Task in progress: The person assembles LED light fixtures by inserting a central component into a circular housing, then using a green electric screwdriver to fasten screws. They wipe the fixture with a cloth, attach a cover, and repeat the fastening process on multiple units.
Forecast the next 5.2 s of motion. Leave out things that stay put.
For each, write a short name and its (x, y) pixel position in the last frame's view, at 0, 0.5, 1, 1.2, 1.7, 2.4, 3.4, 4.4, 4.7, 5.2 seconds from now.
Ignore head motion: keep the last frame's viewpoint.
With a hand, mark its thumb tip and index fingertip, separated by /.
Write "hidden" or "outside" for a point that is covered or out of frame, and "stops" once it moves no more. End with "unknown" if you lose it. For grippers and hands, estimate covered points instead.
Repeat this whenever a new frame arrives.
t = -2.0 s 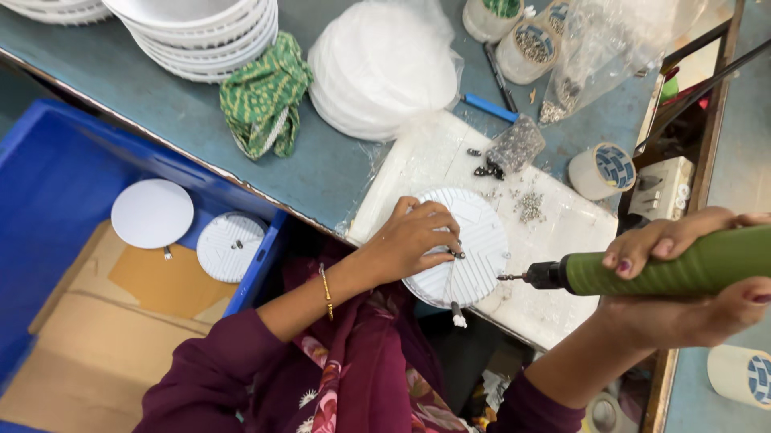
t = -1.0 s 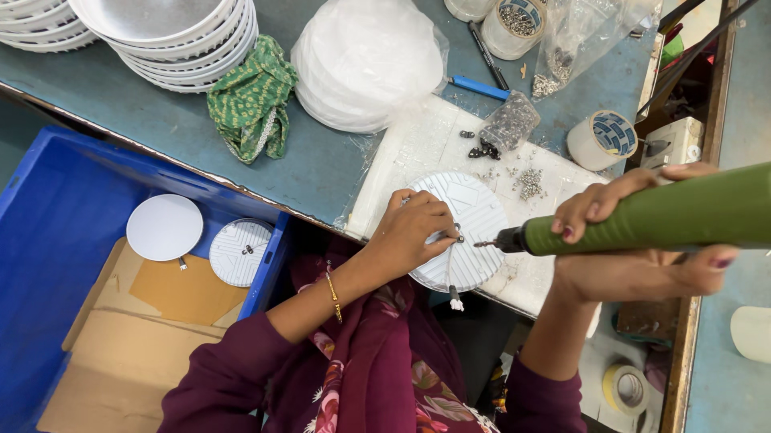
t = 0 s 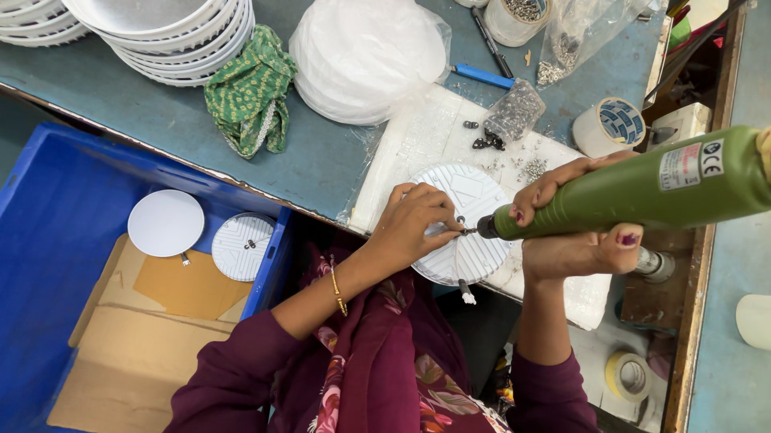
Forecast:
green electric screwdriver: (632, 195) (635, 194) (631, 199) (628, 198) (627, 187) (770, 225) outside (732, 225) (720, 223) (705, 238)
small black cable clamp: (464, 231) (463, 231) (464, 232) (464, 231) (464, 229) (460, 207) (535, 244) (522, 250) stops
left hand: (455, 238)/(453, 232) (455, 238)/(454, 230) (455, 238)/(454, 231) (455, 238)/(454, 230) (455, 236)/(453, 228) (446, 211)/(451, 202) (531, 248)/(530, 243) (514, 251)/(513, 247) stops
right hand: (640, 229)/(588, 170) (671, 233)/(606, 169) (634, 241)/(584, 178) (632, 230)/(584, 172) (623, 220)/(579, 161) outside outside (730, 266)/(647, 211) (712, 264)/(637, 214) (698, 269)/(632, 221)

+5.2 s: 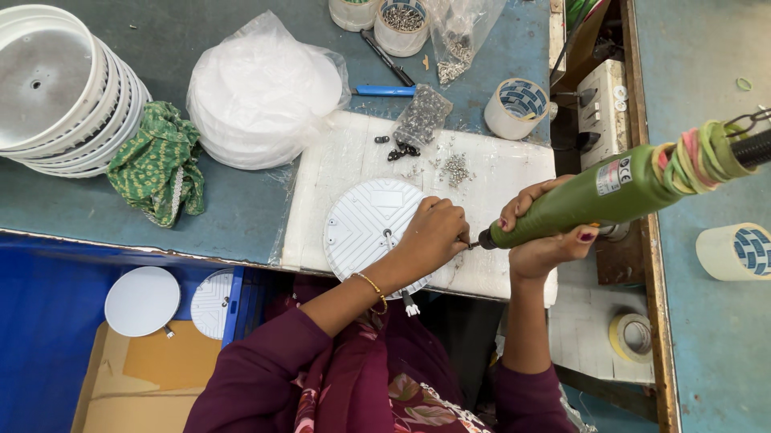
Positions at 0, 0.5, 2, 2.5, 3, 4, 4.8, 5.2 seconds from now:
green electric screwdriver: (593, 197) (627, 180) (549, 39) stops
small black cable clamp: (469, 245) (469, 243) (459, 264) (430, 275) (433, 261) hidden (385, 74) hidden
left hand: (464, 245)/(460, 246) (463, 244)/(460, 243) (455, 257)/(456, 249) (410, 263)/(411, 266) (408, 265)/(411, 258) (391, 227)/(392, 248) (381, 71)/(383, 79) (392, 74)/(391, 87)
right hand: (602, 227)/(544, 193) (650, 221)/(569, 173) (467, 265)/(460, 267) (452, 291)/(466, 284) (453, 273)/(458, 269) (451, 281)/(450, 275) (451, 181)/(452, 172) (451, 160)/(451, 152)

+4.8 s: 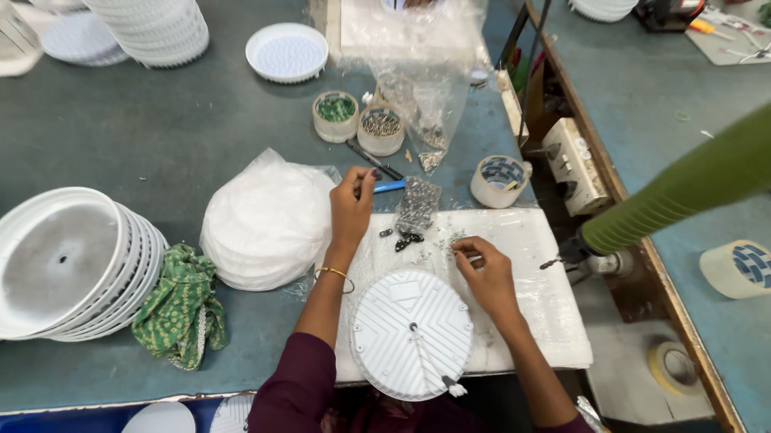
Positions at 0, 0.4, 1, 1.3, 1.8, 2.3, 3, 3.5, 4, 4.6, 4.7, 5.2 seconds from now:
large clear plastic bag of screws: (424, 96) (424, 96) (479, 72) (481, 62) stops
left hand: (372, 173)/(375, 179) (383, 175)/(384, 185) (395, 182)/(391, 193) (397, 186)/(392, 197) (396, 188)/(392, 199) stops
right hand: (457, 256)/(455, 248) (453, 239)/(451, 231) (427, 107)/(428, 89) (410, 102)/(406, 98) (404, 106)/(391, 119) (397, 109)/(386, 124) (402, 106)/(391, 122) (398, 108)/(392, 107) (404, 101)/(398, 111) (399, 112)/(393, 114) (411, 100)/(402, 103) (415, 93)/(405, 101)

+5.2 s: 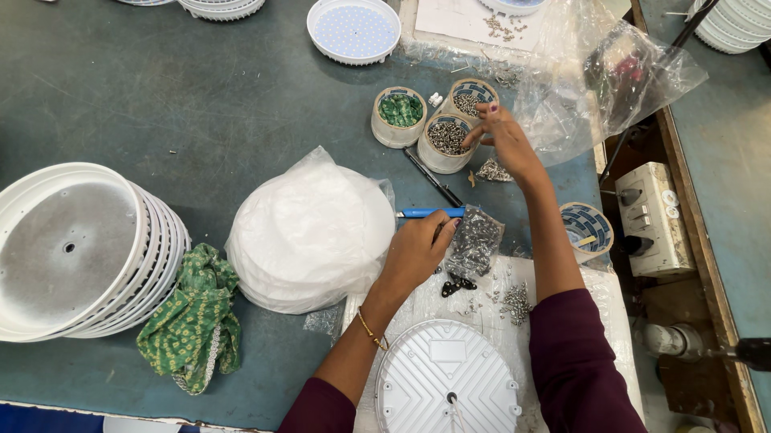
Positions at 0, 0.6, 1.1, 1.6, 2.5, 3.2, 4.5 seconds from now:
right hand: (494, 105)/(476, 109) (475, 118)/(459, 120) (490, 112)/(466, 111) (486, 110)/(463, 120) (501, 111)/(462, 127) (485, 115)/(460, 125) (452, 120)/(454, 118)

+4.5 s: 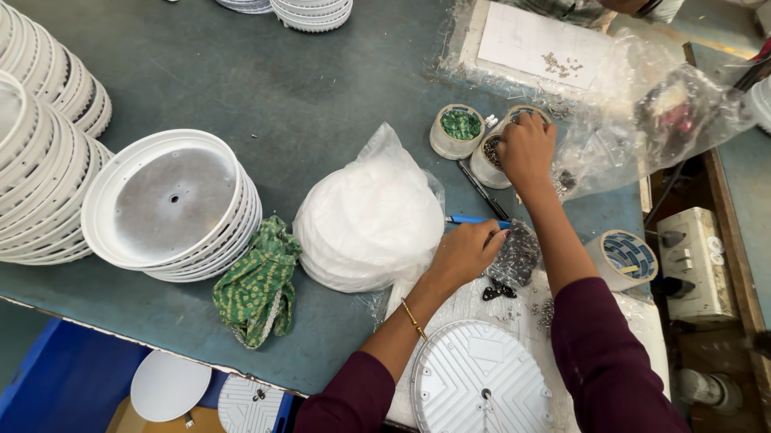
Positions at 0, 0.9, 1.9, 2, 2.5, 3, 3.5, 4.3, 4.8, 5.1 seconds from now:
small black cable clamp: hidden hidden (393, 280) (388, 305) outside outside outside (577, 417) (485, 392) (480, 395)
left hand: (504, 234)/(494, 239) (497, 216)/(492, 229) (384, 277)/(391, 282) (378, 306)/(382, 313) outside outside outside (481, 428)/(511, 399) outside outside
right hand: (504, 141)/(506, 140) (566, 302)/(562, 294) (416, 309)/(418, 301) (416, 314)/(419, 308) outside outside outside outside/(589, 418) (500, 405)/(500, 389) (494, 410)/(494, 396)

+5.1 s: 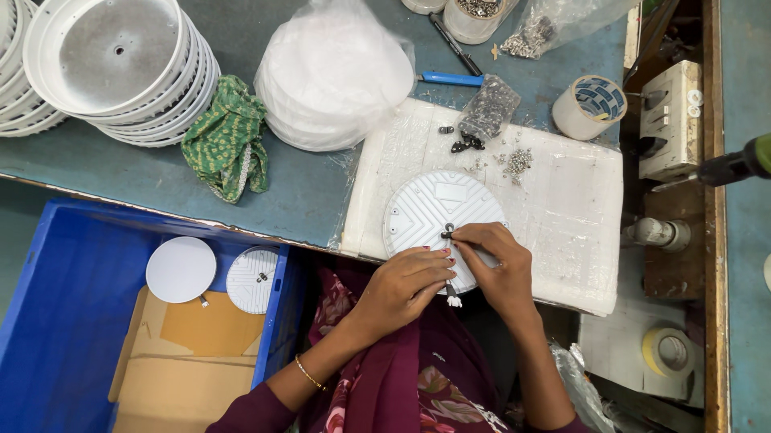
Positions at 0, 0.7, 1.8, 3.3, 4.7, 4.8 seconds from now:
green electric screwdriver: (744, 162) (744, 162) (744, 162) (623, 187) (602, 190) (603, 185)
left hand: (441, 285)/(450, 275) (446, 240)/(444, 234) stops
right hand: (459, 245)/(459, 233) (468, 245)/(458, 236) (737, 138)/(753, 130) (668, 243)/(577, 183) (531, 174)/(576, 165) (524, 169)/(576, 162)

